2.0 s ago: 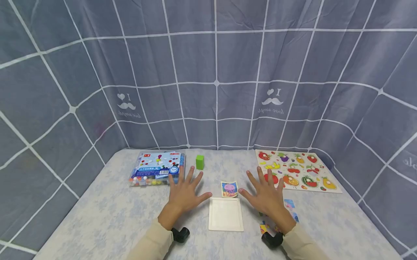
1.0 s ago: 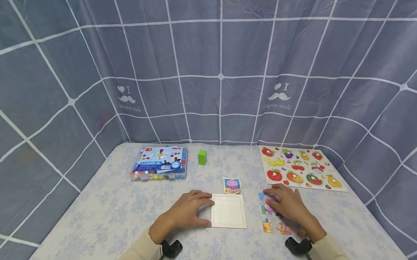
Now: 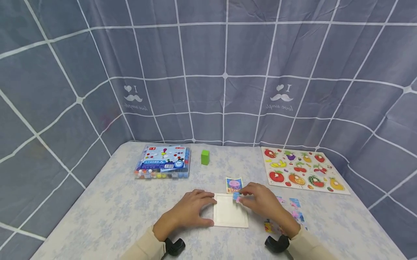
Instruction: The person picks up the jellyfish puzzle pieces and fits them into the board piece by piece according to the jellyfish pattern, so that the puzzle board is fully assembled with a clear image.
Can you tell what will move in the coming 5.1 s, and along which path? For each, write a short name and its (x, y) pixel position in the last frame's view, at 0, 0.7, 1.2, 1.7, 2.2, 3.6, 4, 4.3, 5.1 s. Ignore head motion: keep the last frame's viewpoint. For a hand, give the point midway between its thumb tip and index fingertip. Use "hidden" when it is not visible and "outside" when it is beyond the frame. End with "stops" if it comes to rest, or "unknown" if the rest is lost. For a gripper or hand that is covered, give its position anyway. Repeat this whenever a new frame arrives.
blue and pink corner puzzle piece: (237, 196) (220, 199) stops
pink jellyfish head puzzle piece: (280, 199) (280, 199) (280, 199) (280, 199) (280, 199) (278, 198) (277, 194) (263, 193) (230, 200)
right hand: (237, 198) (222, 202) (219, 201) (219, 202) (232, 198) (279, 202) (276, 197) (263, 194) (232, 201)

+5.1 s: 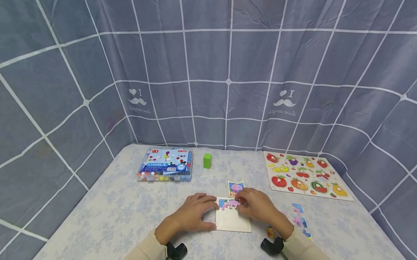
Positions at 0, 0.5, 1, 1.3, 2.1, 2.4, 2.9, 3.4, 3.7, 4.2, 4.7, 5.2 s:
blue and pink corner puzzle piece: (297, 208) (297, 208) (297, 208) (297, 208) (297, 208) (297, 207) (297, 207) (274, 198) (253, 203) (243, 205) stops
right hand: (235, 205) (233, 206) (231, 206) (233, 206) (298, 209) (297, 209) (296, 209) (274, 200) (254, 204) (243, 207) (242, 207) (240, 206)

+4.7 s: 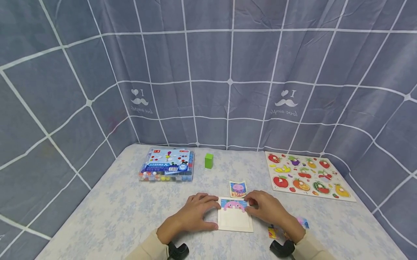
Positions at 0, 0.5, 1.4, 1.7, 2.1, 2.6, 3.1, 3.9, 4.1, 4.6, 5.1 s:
green and pink edge puzzle piece: (272, 215) (272, 215) (272, 215) (272, 215) (272, 215) (272, 214) (272, 214) (259, 206) (249, 206) (229, 211) (226, 212)
right hand: (243, 207) (241, 206) (251, 209) (267, 215) (270, 218) (270, 219) (270, 217) (258, 208) (248, 207) (228, 213) (224, 215)

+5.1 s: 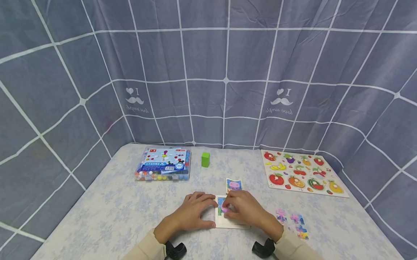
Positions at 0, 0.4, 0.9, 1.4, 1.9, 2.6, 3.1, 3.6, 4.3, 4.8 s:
pink and purple center puzzle piece: (281, 214) (281, 214) (281, 214) (281, 214) (281, 214) (281, 215) (281, 215) (281, 214) (279, 214) (257, 208)
right hand: (221, 213) (221, 212) (221, 212) (221, 212) (223, 213) (267, 212) (278, 218) (280, 218) (278, 219) (257, 210)

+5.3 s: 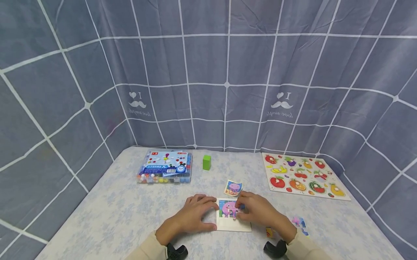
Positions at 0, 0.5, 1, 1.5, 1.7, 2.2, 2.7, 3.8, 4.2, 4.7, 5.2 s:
pink and dark blue edge puzzle piece: (298, 221) (298, 221) (298, 221) (298, 221) (298, 221) (298, 221) (298, 221) (298, 221) (298, 221) (298, 221) (280, 211)
right hand: (234, 213) (232, 214) (230, 215) (230, 216) (230, 215) (230, 215) (229, 215) (300, 224) (299, 225) (299, 225) (280, 215)

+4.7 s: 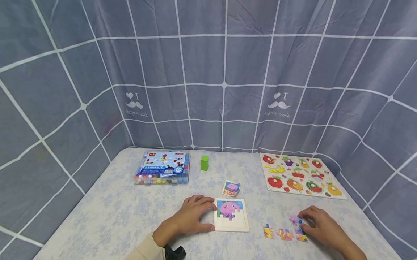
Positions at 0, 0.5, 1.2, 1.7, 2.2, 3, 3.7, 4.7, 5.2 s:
pink and dark blue edge puzzle piece: (296, 220) (278, 211) (239, 213) stops
yellow corner puzzle piece: (268, 232) (268, 232) (268, 232) (268, 232) (268, 232) (268, 232) (269, 232) (265, 228) (242, 221)
right hand: (297, 224) (278, 215) (239, 216) (235, 215) (236, 216) (246, 216) (267, 236) (264, 233) (242, 223)

